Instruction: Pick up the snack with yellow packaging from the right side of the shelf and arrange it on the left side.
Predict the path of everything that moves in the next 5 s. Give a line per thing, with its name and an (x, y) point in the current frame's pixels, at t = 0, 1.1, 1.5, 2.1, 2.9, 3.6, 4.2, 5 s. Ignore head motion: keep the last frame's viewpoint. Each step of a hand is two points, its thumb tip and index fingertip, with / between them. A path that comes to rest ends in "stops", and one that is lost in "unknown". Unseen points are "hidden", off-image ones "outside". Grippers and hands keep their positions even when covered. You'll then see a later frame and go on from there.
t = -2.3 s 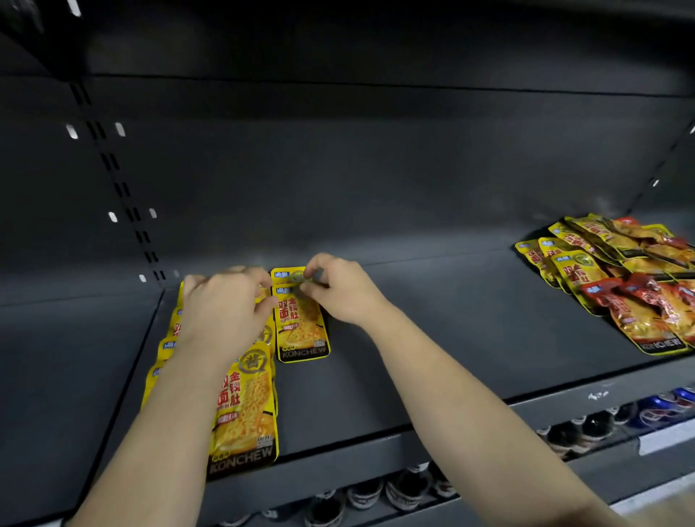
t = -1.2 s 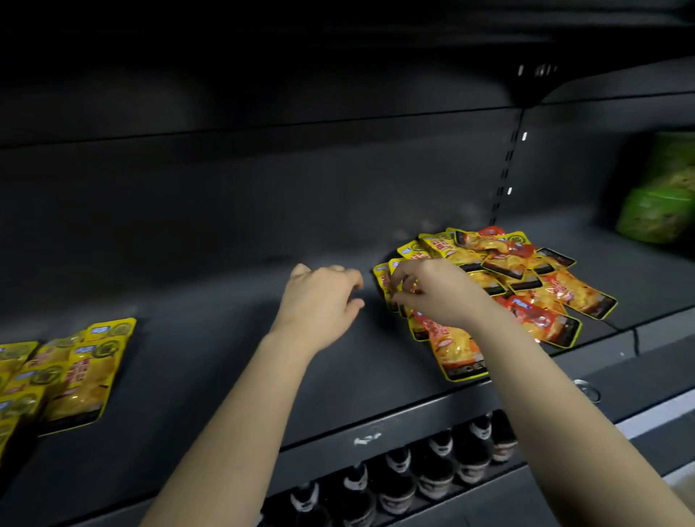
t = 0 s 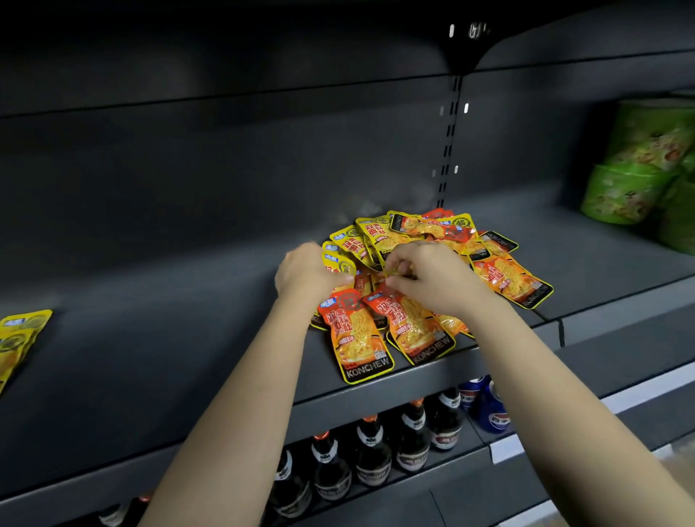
yellow snack packet: (336, 264) (388, 242) (402, 249) (360, 253) (125, 324) outside outside outside
yellow snack packet: hidden (325, 275) (329, 272) (282, 253) outside outside outside outside
left hand: (355, 275)/(326, 266) (341, 229)/(333, 241) (354, 272)/(321, 273) (286, 259)/(274, 249) outside outside outside outside
right hand: (388, 281)/(386, 270) (378, 247)/(385, 242) (392, 252)/(404, 251) (349, 254)/(359, 253) (82, 324)/(110, 323) outside outside outside

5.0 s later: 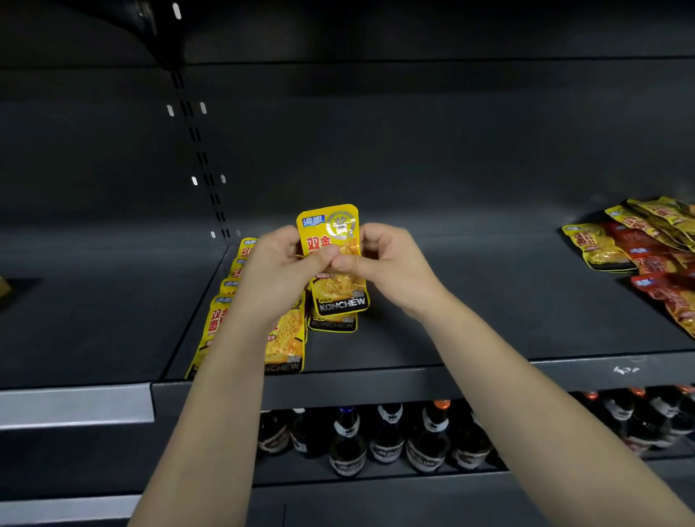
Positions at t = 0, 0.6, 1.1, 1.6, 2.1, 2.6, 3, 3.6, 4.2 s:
yellow snack packet: (333, 260) (333, 323) stops
yellow snack packet: (597, 247) (597, 247) (597, 247) (597, 247) (597, 247) (600, 248) (578, 245) outside outside
yellow snack packet: hidden hidden hidden hidden hidden hidden (607, 253) (613, 251) (620, 249)
left hand: (335, 252)/(335, 240) (285, 285)/(280, 269) (295, 279)/(293, 265) (419, 273)/(413, 260) (560, 244)/(552, 231) (618, 235)/(591, 224) (601, 250)/(564, 227) outside (664, 217)/(633, 237)
right hand: (331, 263)/(336, 253) (323, 325)/(330, 310) (327, 325)/(354, 287) (465, 286)/(471, 277) (624, 267)/(628, 259) outside outside outside outside

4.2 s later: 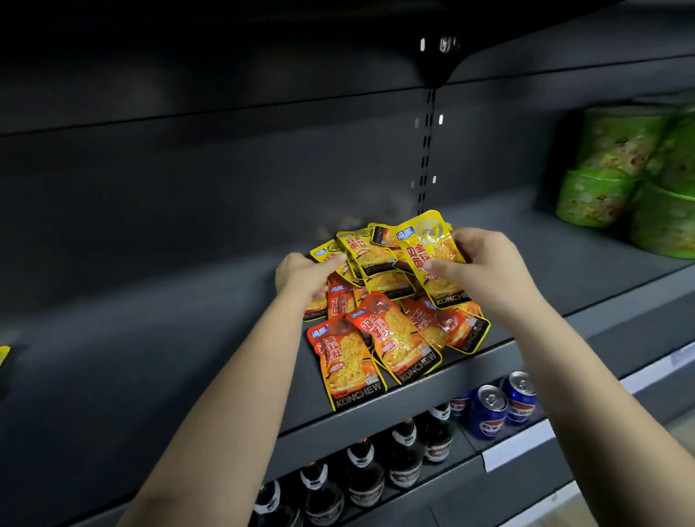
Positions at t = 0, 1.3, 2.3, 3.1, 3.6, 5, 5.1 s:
yellow snack packet: (434, 259) (319, 278) outside (25, 361) (45, 363) (39, 349) (38, 348)
yellow snack packet: (317, 291) (217, 299) outside outside outside outside outside
left hand: (345, 252)/(326, 277) (212, 299)/(213, 284) outside outside outside outside outside
right hand: (419, 265)/(435, 262) (302, 275)/(319, 281) outside outside/(10, 343) (15, 363)/(48, 354) outside outside

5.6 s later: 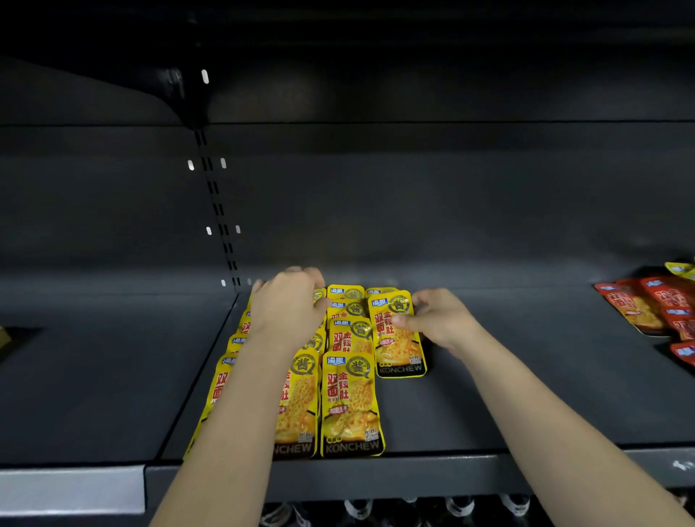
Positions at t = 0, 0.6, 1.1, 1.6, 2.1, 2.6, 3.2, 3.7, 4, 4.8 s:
left hand: (329, 292)/(322, 283) (334, 300)/(329, 285) (423, 309)/(418, 290) (581, 321)/(571, 299) outside outside outside outside outside outside
right hand: (384, 328)/(400, 323) (388, 328)/(417, 308) (468, 310)/(477, 305) (625, 318)/(632, 312) outside outside outside outside outside outside

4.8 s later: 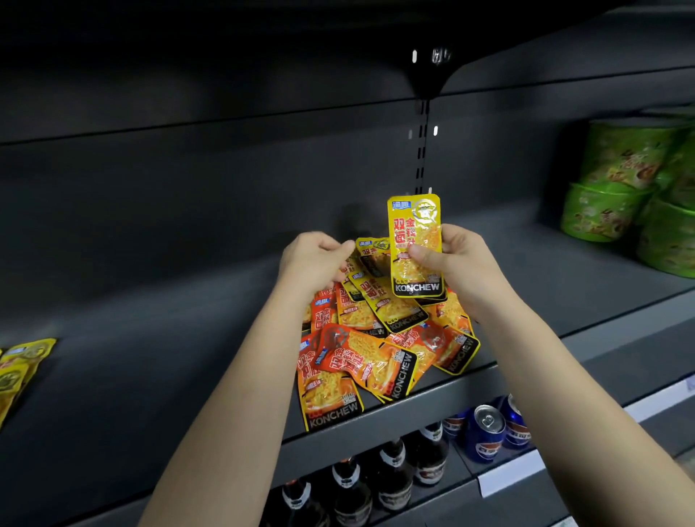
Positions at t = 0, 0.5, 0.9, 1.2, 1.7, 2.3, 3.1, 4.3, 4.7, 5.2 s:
yellow snack packet: (416, 246) (434, 260) (430, 261) (419, 258) (349, 264) (188, 297) outside outside stops
yellow snack packet: (350, 277) (349, 272) (346, 272) (330, 270) (254, 294) (79, 332) outside outside outside outside
left hand: (350, 239)/(344, 251) (362, 263)/(340, 278) (351, 266)/(336, 274) (331, 265)/(319, 268) (255, 286)/(250, 282) (71, 327)/(84, 311) outside outside outside outside
right hand: (407, 251)/(405, 240) (427, 264)/(424, 254) (422, 265)/(418, 256) (412, 264)/(408, 254) (341, 271)/(340, 256) (176, 299)/(185, 300) outside outside outside outside

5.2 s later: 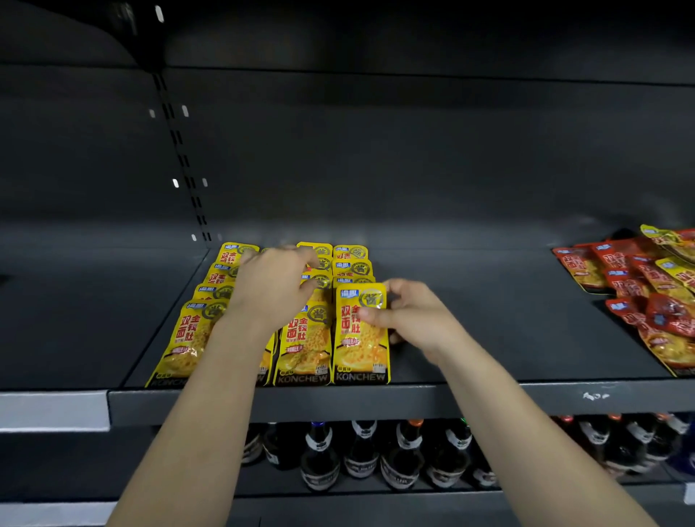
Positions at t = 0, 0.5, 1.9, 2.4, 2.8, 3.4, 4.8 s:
yellow snack packet: (680, 275) (680, 275) (680, 275) (680, 275) (680, 275) (691, 298) outside
left hand: (316, 273)/(318, 259) (320, 272)/(321, 260) (478, 278)/(476, 262) (620, 286)/(617, 270) outside/(687, 272) outside/(650, 265) outside
right hand: (358, 315)/(365, 302) (355, 327)/(373, 312) (533, 282)/(539, 274) outside outside outside outside

